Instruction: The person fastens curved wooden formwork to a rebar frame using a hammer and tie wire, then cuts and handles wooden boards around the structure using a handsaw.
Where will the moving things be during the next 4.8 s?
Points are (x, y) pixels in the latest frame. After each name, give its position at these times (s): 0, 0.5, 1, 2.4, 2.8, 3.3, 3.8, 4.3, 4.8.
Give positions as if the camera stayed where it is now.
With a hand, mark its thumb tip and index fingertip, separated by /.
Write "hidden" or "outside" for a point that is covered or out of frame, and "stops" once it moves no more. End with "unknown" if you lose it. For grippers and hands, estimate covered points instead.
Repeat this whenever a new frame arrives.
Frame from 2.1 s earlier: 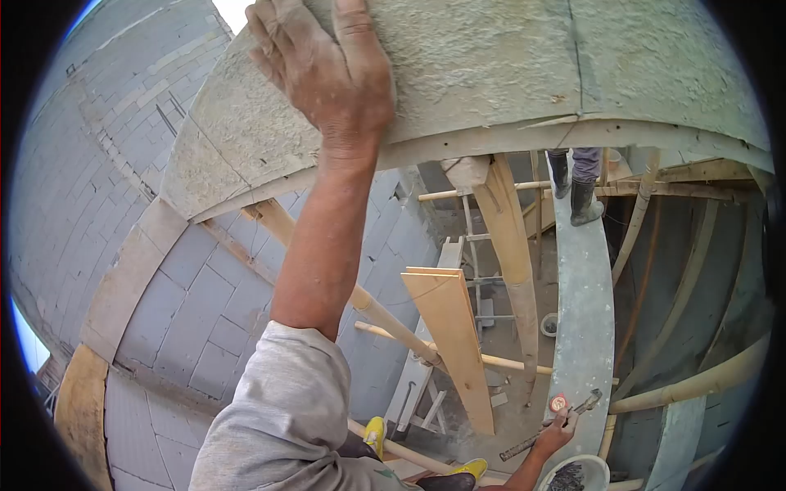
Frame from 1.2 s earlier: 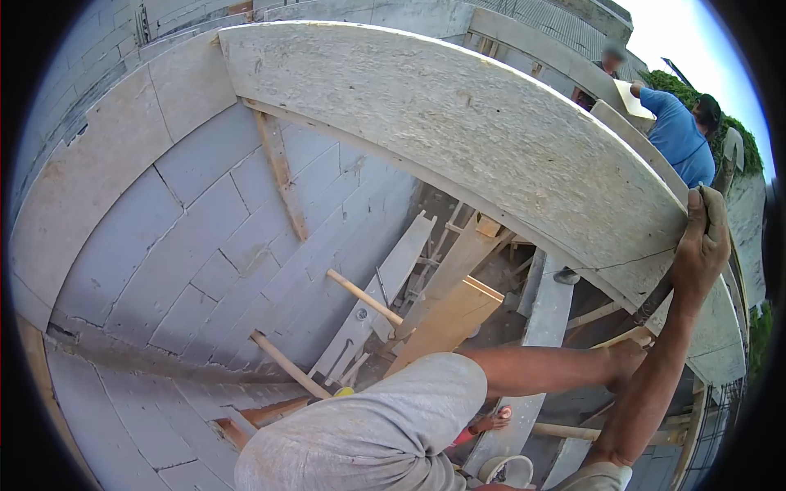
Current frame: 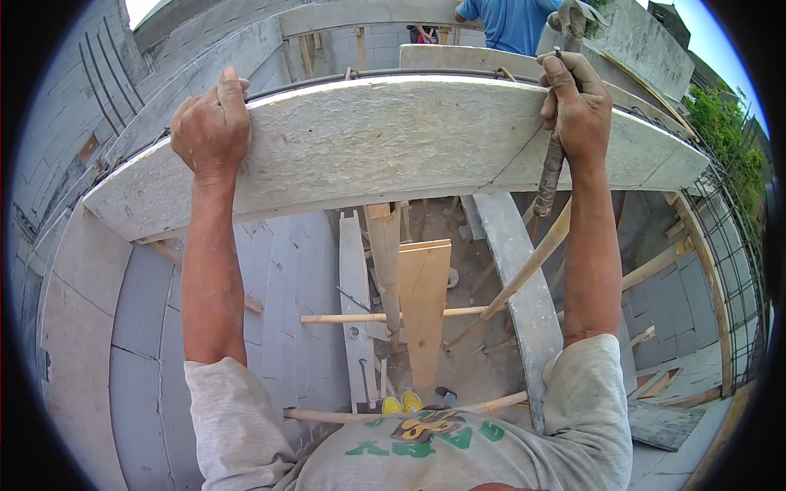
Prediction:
claw hammer: (560, 117) (557, 133) (561, 121) (499, 251) (508, 242) (513, 237) (513, 232) (497, 236) (490, 232)
left hand: (235, 74)/(242, 84) (234, 82)/(234, 74) (546, 69)/(537, 43) (539, 58)/(540, 53) (545, 81)/(543, 78) (484, 147)/(522, 149) (490, 186)/(525, 178) (507, 189)/(527, 183) (504, 180)/(522, 177)
right hand: (550, 60)/(542, 61) (551, 68)/(545, 60) (544, 66)/(542, 60) (506, 211)/(506, 213) (520, 202)/(518, 205) (523, 195)/(521, 198) (521, 193)/(521, 195) (501, 200)/(502, 201) (496, 195)/(498, 196)

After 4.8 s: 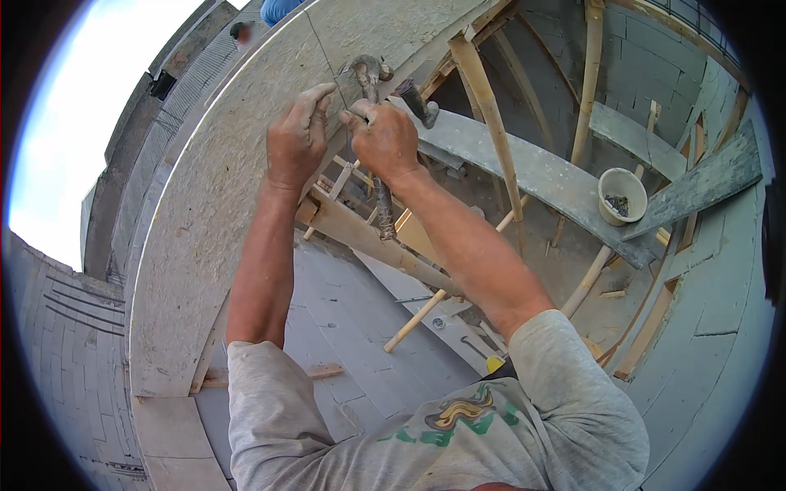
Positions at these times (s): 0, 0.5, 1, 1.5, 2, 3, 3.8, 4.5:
claw hammer: (376, 145) (383, 142) (381, 145) (448, 293) (448, 295) (401, 156) (432, 148) (461, 318)
left hand: (323, 102)/(327, 86) (340, 127)/(340, 113) (339, 127)/(339, 116) (338, 128)/(345, 115) (341, 131)/(353, 117) (340, 135)/(351, 115) (341, 132)/(350, 113) (344, 130)/(337, 109)
right hand: (344, 117)/(353, 115) (351, 111)/(359, 111) (352, 119)/(355, 112) (433, 276)/(439, 244) (433, 288)/(449, 245) (402, 143)/(386, 151) (443, 155)/(412, 157) (452, 294)/(446, 312)

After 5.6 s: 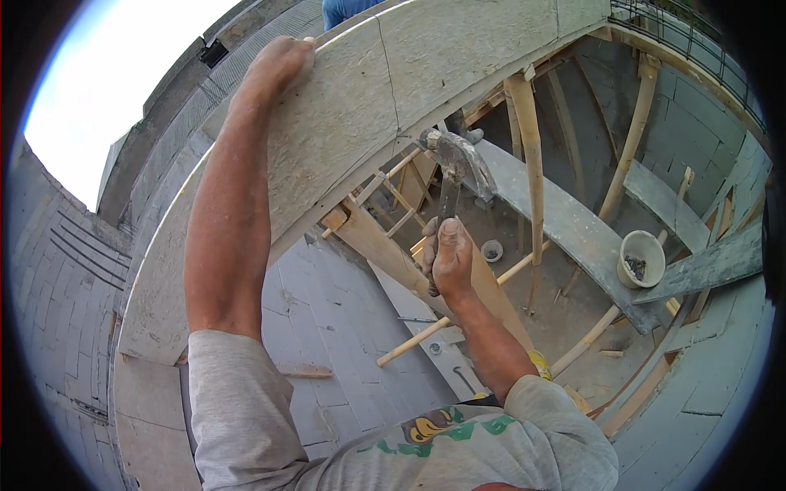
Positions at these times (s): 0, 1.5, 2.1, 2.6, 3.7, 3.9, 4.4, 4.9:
claw hammer: (448, 200) (436, 188) (497, 186) (512, 181) (536, 215) (443, 184) (462, 202) (505, 351)
left hand: (313, 37)/(300, 53) (312, 23)/(297, 40) (309, 30)/(299, 45) (313, 29)/(305, 51) (310, 31)/(307, 49) (309, 23)/(307, 40) (311, 37)/(304, 52) (289, 35)/(282, 48)
right hand: (450, 220)/(427, 231) (437, 212)/(441, 219) (481, 220)/(460, 225) (497, 217)/(473, 228) (491, 229)/(460, 225) (436, 197)/(449, 208) (452, 227)/(455, 241) (497, 350)/(498, 358)

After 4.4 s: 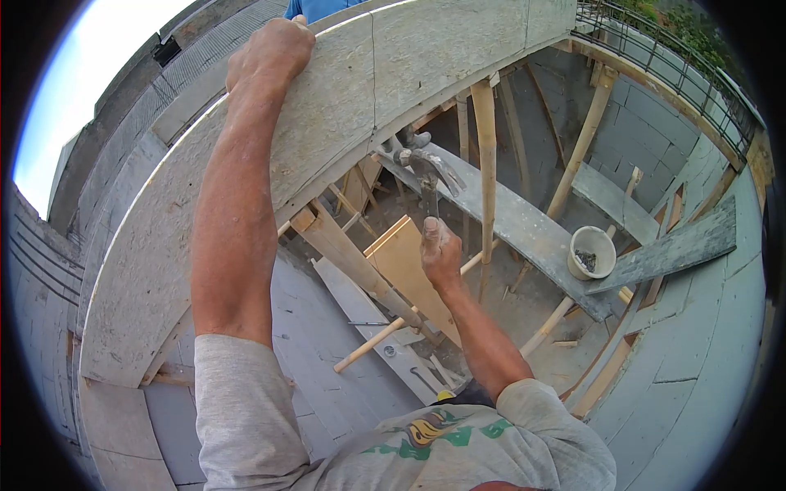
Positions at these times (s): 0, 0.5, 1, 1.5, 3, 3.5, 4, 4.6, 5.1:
claw hammer: (430, 200) (477, 341) (589, 274) (589, 248) hidden (595, 247) stops
thin tie wire: (375, 92) (375, 92) (375, 92) (375, 92) (375, 92) (374, 113) (367, 90) (355, 115) outside
left hand: (305, 25)/(291, 42) (275, 23)/(261, 37) (257, 57)/(233, 56) (179, 49)/(160, 70) (301, 39)/(289, 62) (289, 48)/(281, 66) unknown
right hand: (426, 224)/(425, 238) (462, 345)/(464, 352) (579, 288)/(575, 292) (600, 257)/(597, 259) (401, 117)/(402, 120) (391, 163)/(390, 161) (380, 112)/(388, 119) (385, 208)/(380, 208) outside

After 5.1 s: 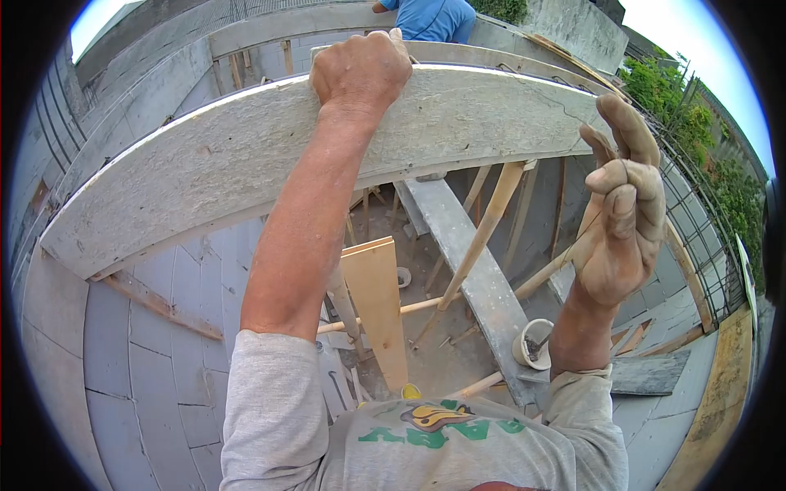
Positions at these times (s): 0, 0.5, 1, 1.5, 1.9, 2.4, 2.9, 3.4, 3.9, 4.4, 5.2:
thin tie wire: (577, 129) (544, 160) (519, 182) (552, 182) (475, 160) (471, 148) (526, 176) (520, 179) (445, 166) (420, 159) (440, 160)
left hand: (402, 41)/(378, 64) (401, 43)/(376, 57) (403, 48)/(377, 60) (405, 49)/(376, 63) (400, 43)/(373, 63) (410, 38)/(375, 50) (466, 39)/(436, 42) (438, 31)/(404, 34) (476, 55)/(440, 50) (475, 58)/(443, 57) (472, 57)/(446, 54)
right hand: (625, 188)/(595, 168) (490, 232)/(470, 265) (449, 286)/(458, 298) (477, 288)/(481, 296) (446, 267)/(450, 271) (467, 243)/(453, 261) (498, 261)/(488, 273) (502, 281)/(506, 285) (465, 195)/(452, 213) (376, 191)/(380, 199) (445, 162)/(440, 177)

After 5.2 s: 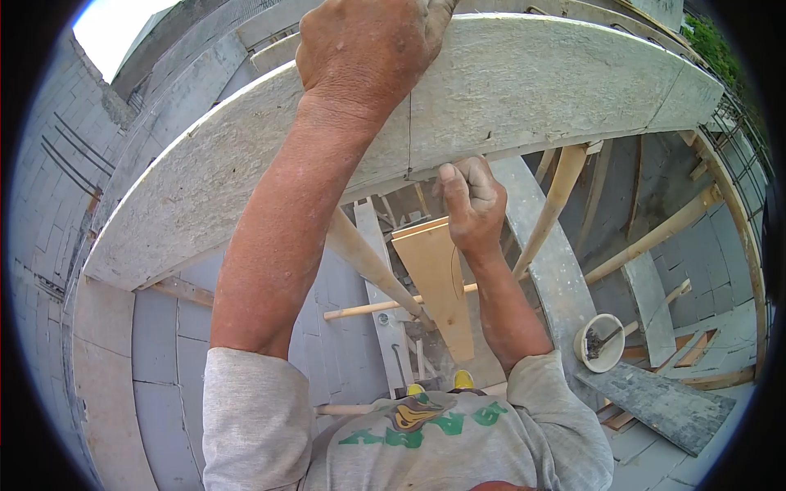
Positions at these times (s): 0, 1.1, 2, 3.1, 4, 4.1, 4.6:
thin tie wire: (424, 174) (420, 170) (417, 173) (423, 168) (420, 190) (414, 196) (411, 164)
left hand: outside/(409, 6) outside/(405, 10) (450, 2)/(408, 14) outside/(411, 14) outside/(398, 15) outside/(398, 12) outside/(403, 12)
right hand: (448, 167)/(447, 185) (469, 152)/(455, 166) (435, 191)/(438, 175) (437, 170)/(440, 179) (415, 178)/(420, 198) (407, 182)/(409, 205) (408, 175)/(415, 179)

